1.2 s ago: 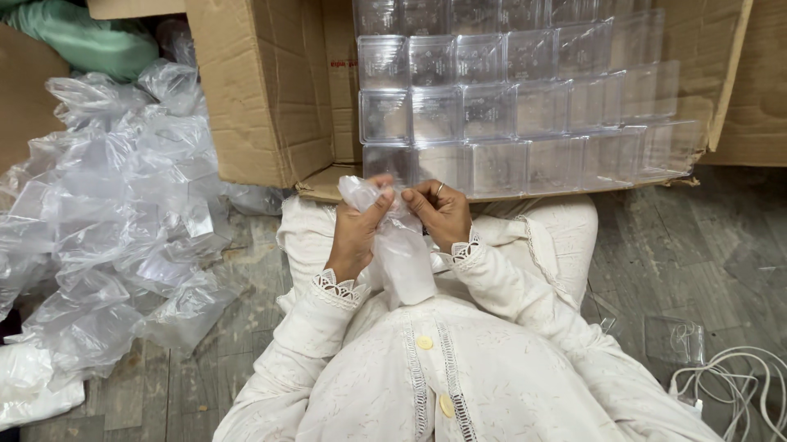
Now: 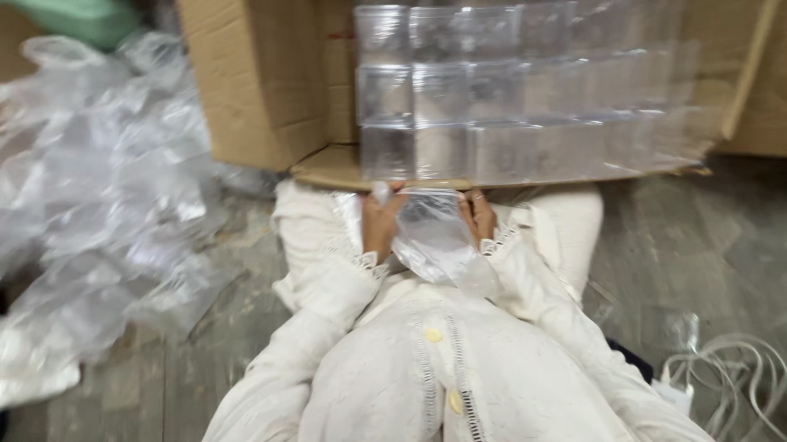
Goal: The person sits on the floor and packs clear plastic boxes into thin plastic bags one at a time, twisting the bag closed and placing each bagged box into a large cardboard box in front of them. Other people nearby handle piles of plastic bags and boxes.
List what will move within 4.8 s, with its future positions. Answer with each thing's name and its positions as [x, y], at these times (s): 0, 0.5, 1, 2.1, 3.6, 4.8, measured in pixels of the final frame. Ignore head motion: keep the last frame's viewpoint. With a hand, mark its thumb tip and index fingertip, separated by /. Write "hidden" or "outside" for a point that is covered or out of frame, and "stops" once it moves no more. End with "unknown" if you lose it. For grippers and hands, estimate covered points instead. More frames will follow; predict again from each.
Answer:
small bunch of flat plastic bags: [381, 194] [350, 285] [195, 177] [371, 181] [419, 174] [276, 181]
thin clear plastic bag: [435, 239] [360, 223] [116, 152] hidden hidden hidden
thin clear plastic bag: hidden hidden hidden [418, 234] [471, 225] hidden
left hand: [405, 193]/[404, 186] [309, 220]/[335, 227] [155, 124]/[170, 133] [413, 185]/[407, 182] [458, 185]/[458, 171] [235, 122]/[248, 112]
right hand: [460, 199]/[461, 202] [367, 210]/[368, 208] [375, 199]/[380, 196] [435, 189]/[432, 189] [511, 182]/[508, 188] [387, 179]/[391, 159]

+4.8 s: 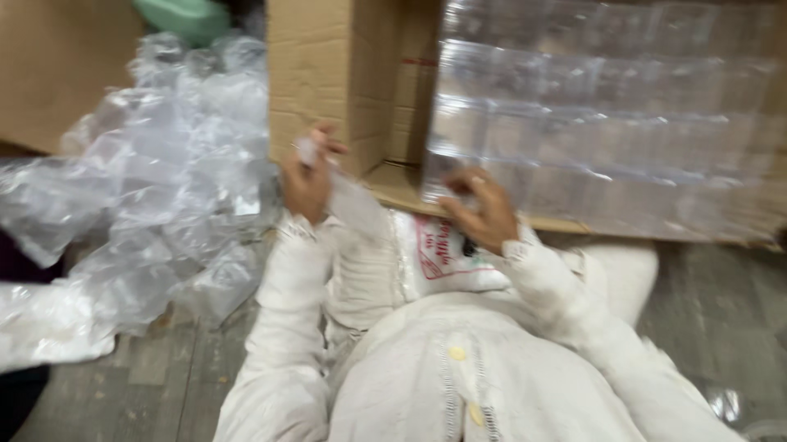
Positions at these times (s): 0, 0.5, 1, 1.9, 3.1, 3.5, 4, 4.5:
small bunch of flat plastic bags: [338, 190] [440, 212] [488, 218] [504, 202] [200, 158] [431, 198] [444, 203] [454, 225]
thin clear plastic bag: hidden [469, 266] [530, 289] [528, 264] hidden hidden hidden hidden
thin clear plastic bag: hidden hidden hidden hidden hidden [466, 249] [487, 245] [488, 273]
left hand: [314, 130]/[325, 123] [475, 218]/[466, 225] [517, 232]/[526, 249] [518, 217]/[498, 228] [208, 120]/[189, 124] [436, 177]/[455, 158] [466, 191]/[482, 200] [498, 229]/[489, 229]
right hand: [444, 205]/[450, 186] [501, 220]/[496, 217] [569, 250]/[565, 243] [575, 232]/[565, 233] [558, 200]/[634, 184] [457, 255]/[475, 231] [521, 222]/[517, 220] [515, 236]/[510, 234]

